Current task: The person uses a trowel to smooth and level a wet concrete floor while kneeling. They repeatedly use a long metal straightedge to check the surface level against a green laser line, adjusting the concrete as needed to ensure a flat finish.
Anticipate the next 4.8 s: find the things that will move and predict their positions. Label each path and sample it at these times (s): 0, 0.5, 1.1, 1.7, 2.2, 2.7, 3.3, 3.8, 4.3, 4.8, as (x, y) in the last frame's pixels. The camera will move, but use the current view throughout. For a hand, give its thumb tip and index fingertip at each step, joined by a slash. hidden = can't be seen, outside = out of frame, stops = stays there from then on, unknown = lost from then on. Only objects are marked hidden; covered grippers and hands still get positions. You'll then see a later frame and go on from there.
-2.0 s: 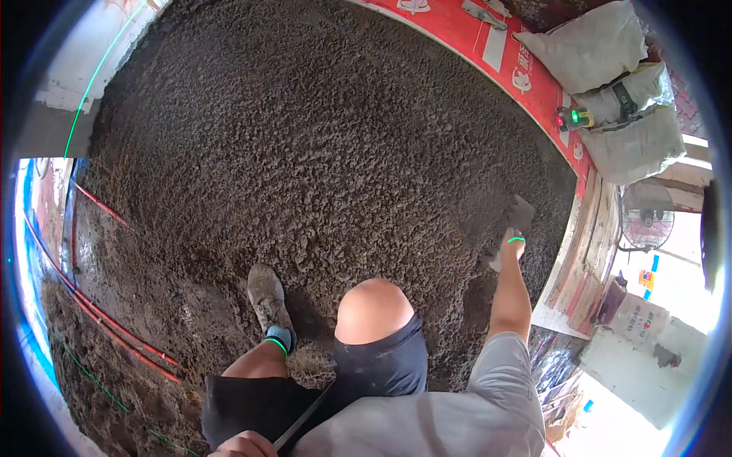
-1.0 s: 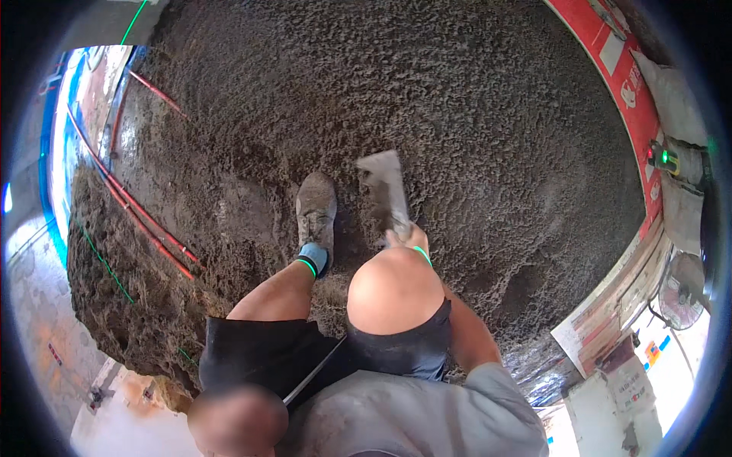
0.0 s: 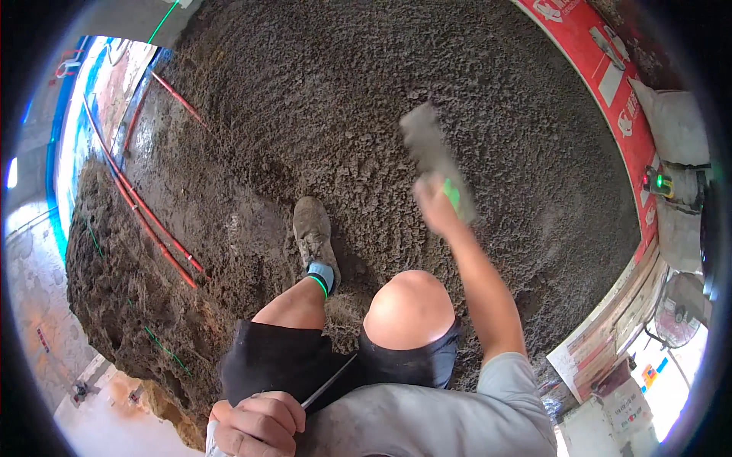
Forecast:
notched metal trowel: (437, 160) (452, 256) (495, 151) (356, 153) (382, 141) (335, 131) (510, 83) (363, 157) (371, 152) (446, 171)
long metal measuring strip: (309, 401) (305, 400) (296, 398) (278, 384) (253, 372) (250, 376) (246, 376) (258, 382) (290, 399) (297, 403)
left hand: outside outside outside/(266, 454) (225, 456)/(268, 454) outside/(258, 450) outside/(255, 449) (220, 453)/(236, 444) (211, 449)/(233, 443) (205, 443)/(248, 437) (230, 439)/(258, 419)
right hand: (419, 184)/(427, 187) (434, 278)/(440, 272) (491, 168)/(496, 167) (358, 167)/(370, 159) (391, 167)/(400, 155) (327, 144)/(336, 148) (502, 83)/(510, 88) (375, 176)/(384, 170) (345, 173)/(355, 171) (420, 183)/(425, 188)

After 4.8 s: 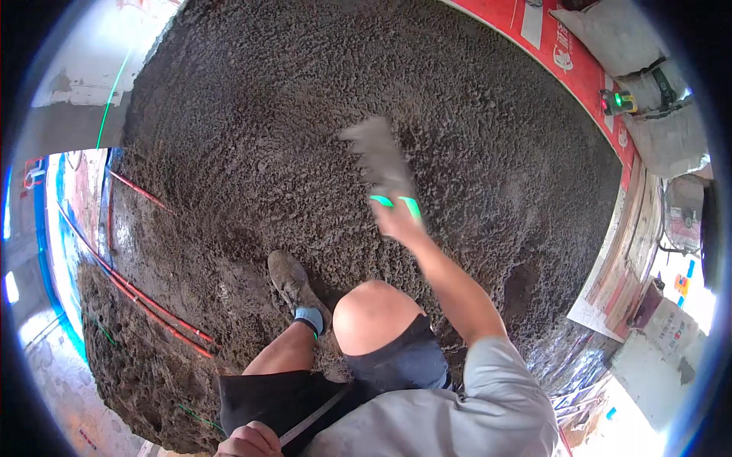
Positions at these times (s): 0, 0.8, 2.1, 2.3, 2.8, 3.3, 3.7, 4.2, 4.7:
notched metal trowel: (391, 183) (556, 178) (426, 204) (496, 188) (508, 221) (521, 224) (467, 286) (514, 193) (434, 163)
long metal measuring strip: (287, 438) (293, 441) (289, 456) (285, 455) (291, 451) (292, 448) (288, 446) (294, 447) (293, 449)
left hand: outside/(255, 455) outside outside outside outside outside outside outside/(262, 456) outside
right hand: (370, 204)/(377, 206) (555, 178)/(550, 185) (407, 235)/(416, 230) (475, 199)/(472, 205) (493, 224)/(489, 232) (506, 228)/(503, 239) (452, 317)/(459, 317) (509, 207)/(511, 204) (420, 169)/(424, 178)

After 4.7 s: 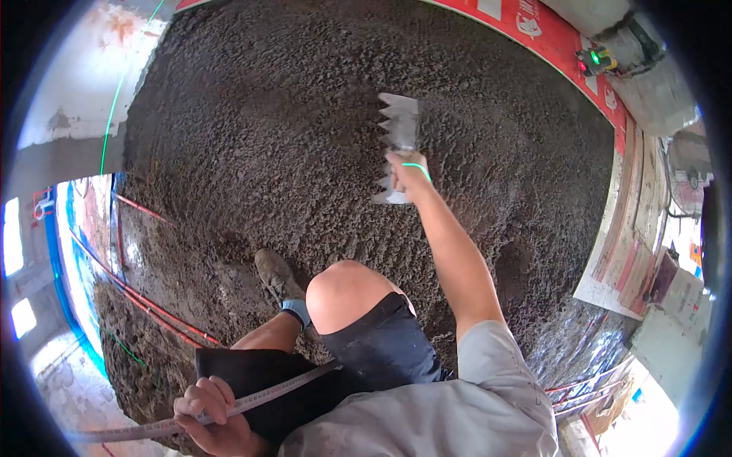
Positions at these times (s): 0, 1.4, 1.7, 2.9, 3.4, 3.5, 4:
notched metal trowel: (399, 147) (254, 114) (433, 82) (300, 269) (491, 292) (487, 313) (471, 316)
long metal measuring strip: (230, 408) (195, 369) (172, 352) (193, 281) (313, 247) (331, 242) outside
left hand: (179, 418)/(201, 408) (151, 407)/(176, 400) (131, 385)/(156, 379) (157, 300)/(165, 298) (328, 169)/(326, 153) (330, 134)/(326, 116) outside
right hand: (386, 155)/(392, 164) (244, 130)/(256, 126) (444, 83)/(444, 78) (327, 276)/(331, 268) (468, 313)/(476, 312) (468, 326)/(475, 326) (462, 332)/(467, 332)

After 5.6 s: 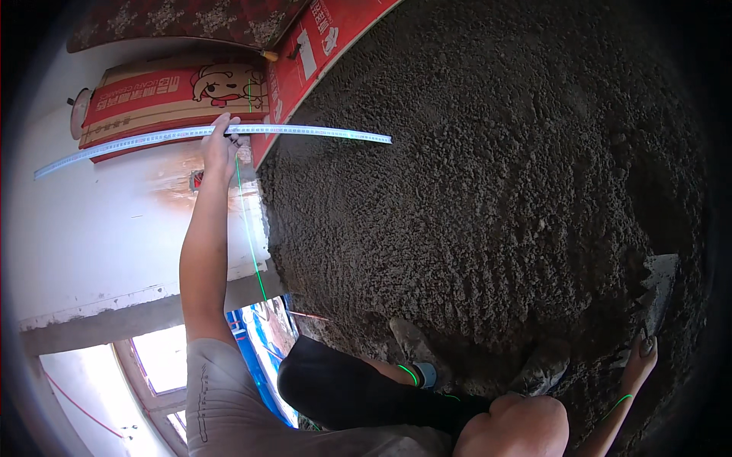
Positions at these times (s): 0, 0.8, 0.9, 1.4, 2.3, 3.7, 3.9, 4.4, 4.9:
notched metal trowel: (653, 305) (661, 306) (663, 304) (662, 305) (662, 304) (419, 152) (396, 119) (398, 291) (469, 254)
long metal measuring strip: (225, 130) (232, 289) (235, 287) (243, 281) (246, 273) (234, 224) (230, 222) (236, 219) (268, 181)
left hand: (224, 118)/(229, 114) (222, 280)/(222, 268) (228, 279)/(228, 267) (234, 274)/(238, 264) (222, 269)/(231, 258) (213, 196)/(223, 189) (215, 199)/(222, 193) (218, 191)/(229, 183) (256, 146)/(278, 142)
right hand: (642, 337)/(650, 334) (647, 338)/(652, 337) (648, 337)/(652, 336) (650, 335)/(652, 338) (649, 336)/(654, 331) (426, 169)/(442, 163) (396, 117)/(408, 109) (396, 304)/(404, 294) (449, 283)/(461, 288)

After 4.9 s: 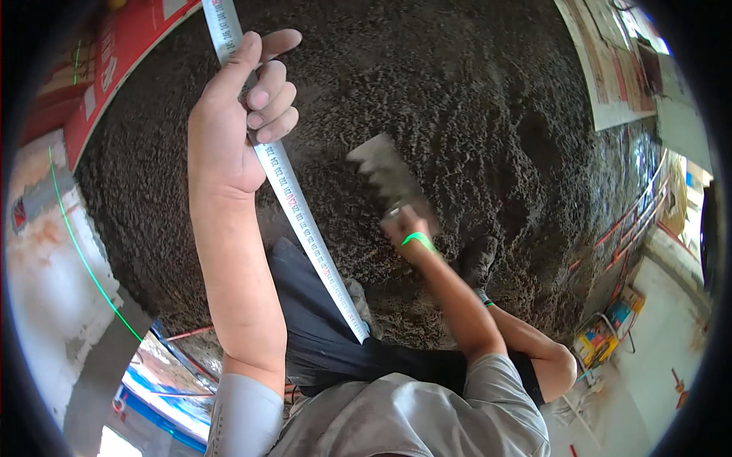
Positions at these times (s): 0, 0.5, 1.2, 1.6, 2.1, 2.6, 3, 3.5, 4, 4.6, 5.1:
notched metal trowel: (397, 191) (447, 220) (413, 292) (373, 266) (552, 180) (549, 248) (542, 288) (556, 160) (556, 208) (586, 160) (563, 207)
long metal measuring strip: (254, 114) (389, 92) (374, 93) (392, 85) (384, 78) (466, 83) (479, 99) (555, 269) (521, 358) (551, 454) (593, 224)
left hand: (251, 41)/(300, 43) (420, 28)/(444, 49) (404, 29)/(425, 48) (425, 32)/(440, 52) (408, 33)/(424, 53) (488, 53)/(498, 71) (481, 64)/(490, 77) (556, 258)/(556, 242) (514, 372)/(517, 356) outside (604, 193)/(587, 175)
right hand: (385, 222)/(396, 223) (433, 231)/(434, 234) (392, 306)/(399, 306) (356, 288)/(366, 280) (538, 183)/(542, 190) (539, 341)/(533, 335) (540, 290)/(540, 289) (563, 200)/(565, 199) (554, 226)/(554, 217) (590, 178)/(590, 177) (564, 234)/(563, 220)

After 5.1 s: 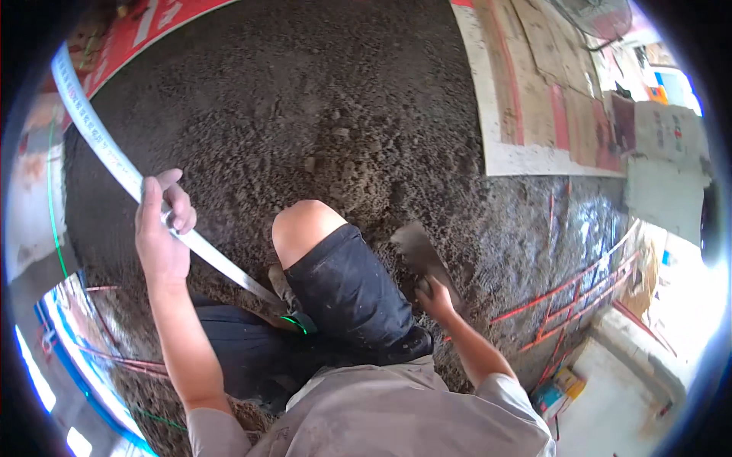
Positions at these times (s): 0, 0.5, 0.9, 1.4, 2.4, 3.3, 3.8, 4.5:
notched metal trowel: (427, 265) (433, 279) (407, 190) (412, 147) (361, 166) (347, 156) (351, 174) (375, 45)
long metal measuring strip: (162, 215) (192, 138) (188, 87) (249, 42) (184, 101) (113, 224) (110, 234) (109, 226)
left hand: (147, 182)/(178, 173) (190, 106)/(225, 109) (190, 64)/(218, 67) (245, 30)/(263, 37) (192, 87)/(204, 94) (113, 202)/(132, 204) (108, 218)/(126, 215) (116, 209)/(134, 209)
right hand: (418, 296)/(426, 281) (426, 284)/(429, 288) (420, 222)/(429, 230) (403, 172)/(405, 175) (367, 195)/(378, 184) (367, 170)/(369, 166) (359, 194)/(370, 189) (377, 35)/(375, 50)

